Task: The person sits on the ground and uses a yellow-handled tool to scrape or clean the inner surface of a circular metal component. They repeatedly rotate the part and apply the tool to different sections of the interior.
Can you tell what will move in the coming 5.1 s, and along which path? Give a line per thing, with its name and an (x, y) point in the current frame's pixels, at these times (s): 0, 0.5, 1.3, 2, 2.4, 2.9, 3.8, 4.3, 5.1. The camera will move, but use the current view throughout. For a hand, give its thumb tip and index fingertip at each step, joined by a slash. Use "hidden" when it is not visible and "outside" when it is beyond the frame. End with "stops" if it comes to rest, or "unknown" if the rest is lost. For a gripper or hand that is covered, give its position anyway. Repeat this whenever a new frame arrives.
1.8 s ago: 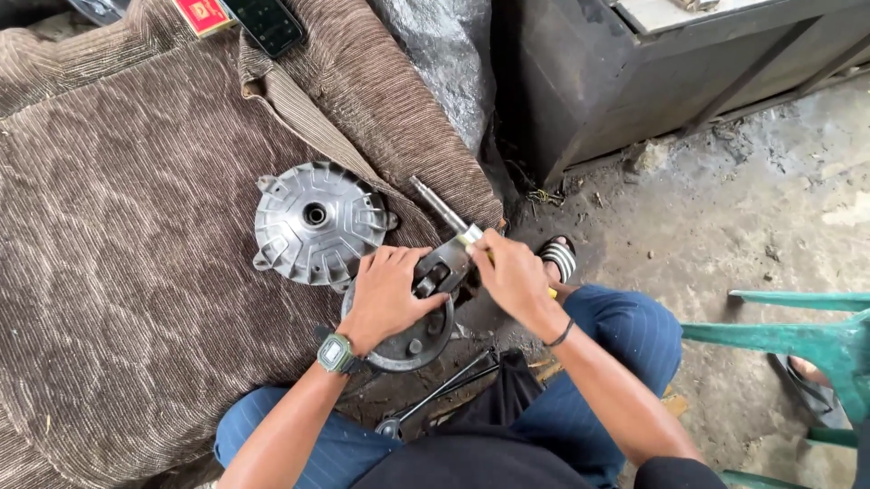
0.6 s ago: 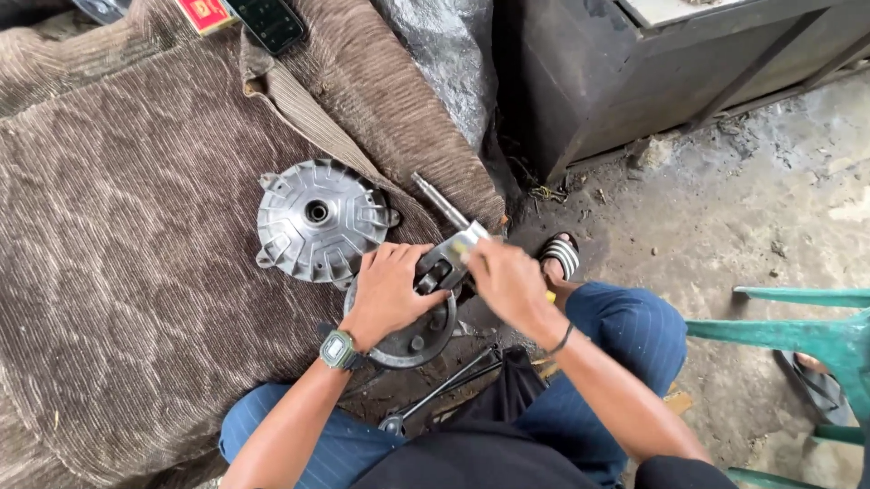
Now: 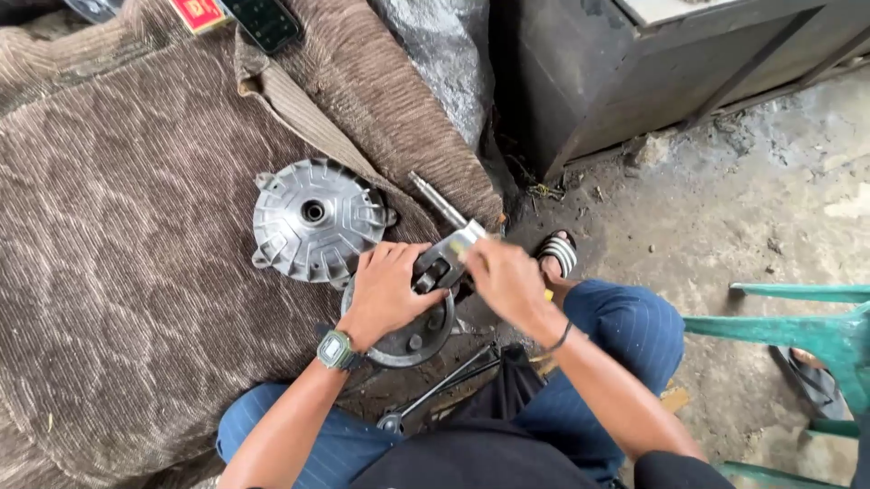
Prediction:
yellow-handled toothbrush: (503, 272) (506, 263) (495, 270) (500, 264) (497, 270) (500, 217) (502, 231) (499, 234) (499, 225)
left hand: (445, 296)/(428, 249) (441, 292)/(427, 246) (265, 65)/(259, 20) (427, 257)/(414, 213) (442, 295)/(429, 244) (439, 294)/(428, 249) stops
right hand: (467, 261)/(471, 270) (469, 250)/(476, 254) (461, 255)/(474, 266) (464, 252)/(470, 262) (461, 267)/(470, 271) (467, 241)/(479, 223) (459, 259)/(486, 245) (457, 261)/(484, 247) (456, 257)/(478, 234)

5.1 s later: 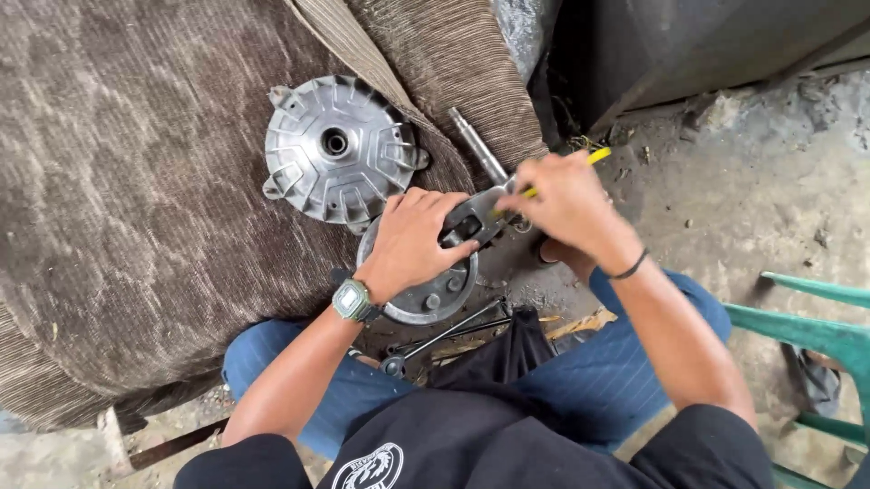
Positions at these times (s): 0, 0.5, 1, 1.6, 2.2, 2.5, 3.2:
yellow-handled toothbrush: (551, 183) (553, 179) (546, 186) (563, 176) (552, 188) (534, 199) (574, 188)
right hand: (495, 214)/(522, 189) (492, 211)/(519, 187) (490, 218)/(518, 197) (510, 196)/(534, 180) (494, 222)/(516, 204) (486, 228)/(508, 211) (515, 196)/(532, 187)

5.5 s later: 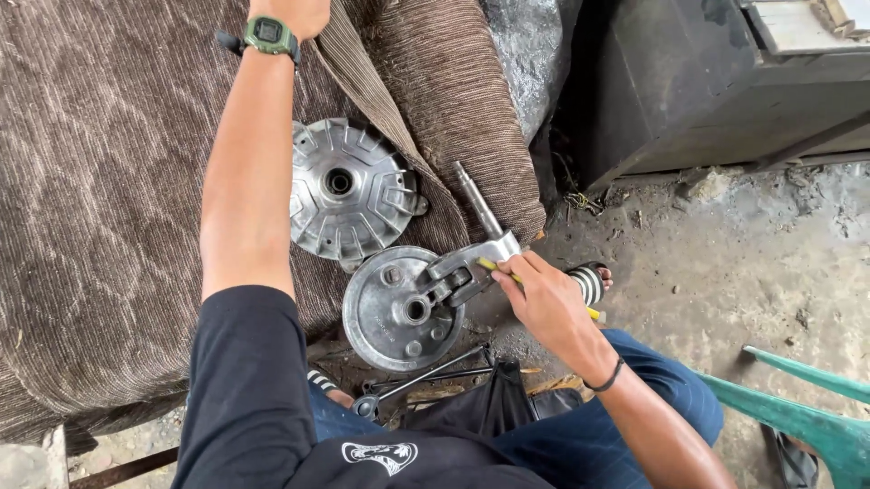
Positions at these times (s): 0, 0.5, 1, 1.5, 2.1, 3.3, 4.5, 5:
right hand: (496, 278)/(504, 278) (500, 271)/(509, 274) (504, 265)/(513, 267) (500, 262)/(509, 263) (483, 281)/(492, 290) (506, 264)/(520, 267) (486, 274)/(498, 277) (494, 273)/(506, 274)

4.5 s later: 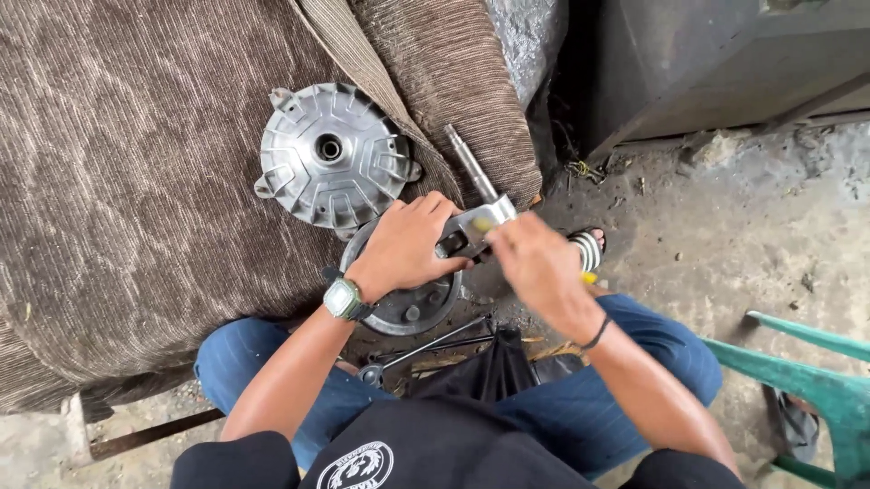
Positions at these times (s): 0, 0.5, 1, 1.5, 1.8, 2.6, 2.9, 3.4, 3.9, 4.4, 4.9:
right hand: (483, 236)/(496, 239) (491, 235)/(504, 236) (475, 241)/(488, 241) (473, 240)/(488, 243) (495, 230)/(505, 229) (487, 239)/(500, 238) (489, 238)/(501, 242) (477, 239)/(494, 243) (487, 231)/(501, 237) (485, 230)/(498, 234) (503, 225)/(513, 227)

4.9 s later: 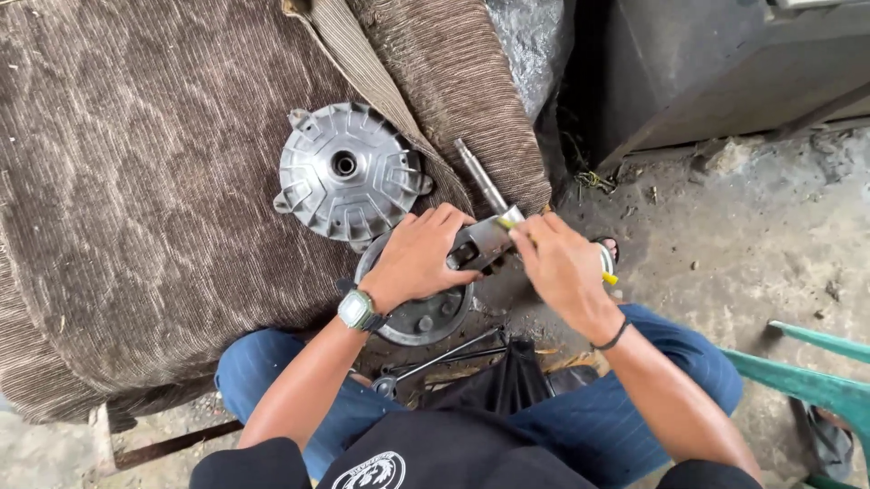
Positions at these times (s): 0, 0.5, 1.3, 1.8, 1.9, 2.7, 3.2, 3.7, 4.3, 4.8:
yellow-handled toothbrush: (556, 250) (556, 249) (555, 253) (550, 255) (524, 275) (531, 275) (563, 267) (544, 246) (549, 241) (536, 277)
left hand: (478, 281)/(470, 225) (479, 276)/(472, 221) (480, 274)/(470, 223) (477, 277)/(466, 228) (474, 277)/(466, 227) (476, 275)/(467, 226) (476, 276)/(472, 222) (482, 273)/(477, 220) (487, 274)/(480, 220) (437, 168)/(427, 120)
right hand: (513, 236)/(523, 238) (510, 237)/(523, 236) (510, 238)/(524, 239) (503, 241)/(515, 244) (479, 267)/(492, 269) (494, 253)/(504, 260) (519, 246)/(530, 251) (512, 226)/(523, 238) (520, 215)/(529, 226) (504, 250)/(513, 264)

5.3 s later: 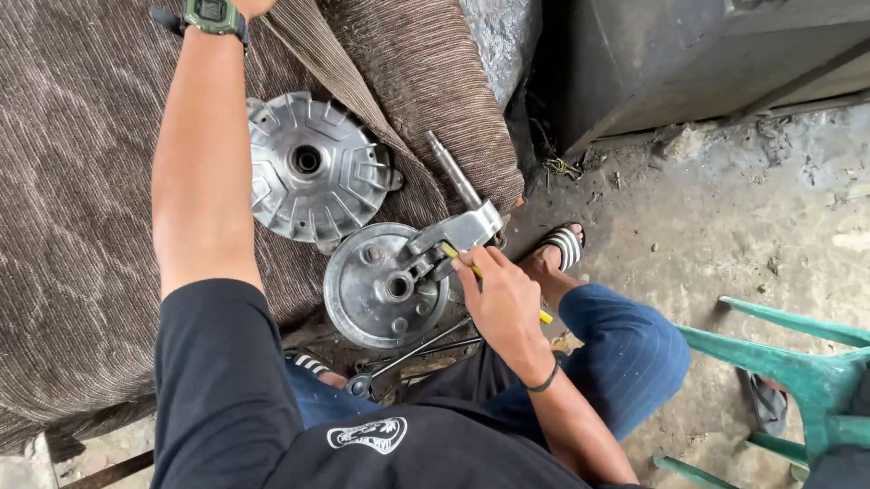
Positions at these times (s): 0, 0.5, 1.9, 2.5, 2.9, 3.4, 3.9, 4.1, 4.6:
yellow-handled toothbrush: (496, 283) (486, 283) (515, 248) (533, 206) (497, 232) (502, 232) (508, 227) (522, 214) (526, 211)
right hand: (454, 265)/(466, 270) (441, 269)/(450, 271) (467, 258)/(480, 256) (485, 233)/(514, 214) (451, 263)/(472, 243) (452, 265)/(475, 243) (454, 252)/(480, 238) (471, 243)/(497, 227) (475, 238)/(503, 220)

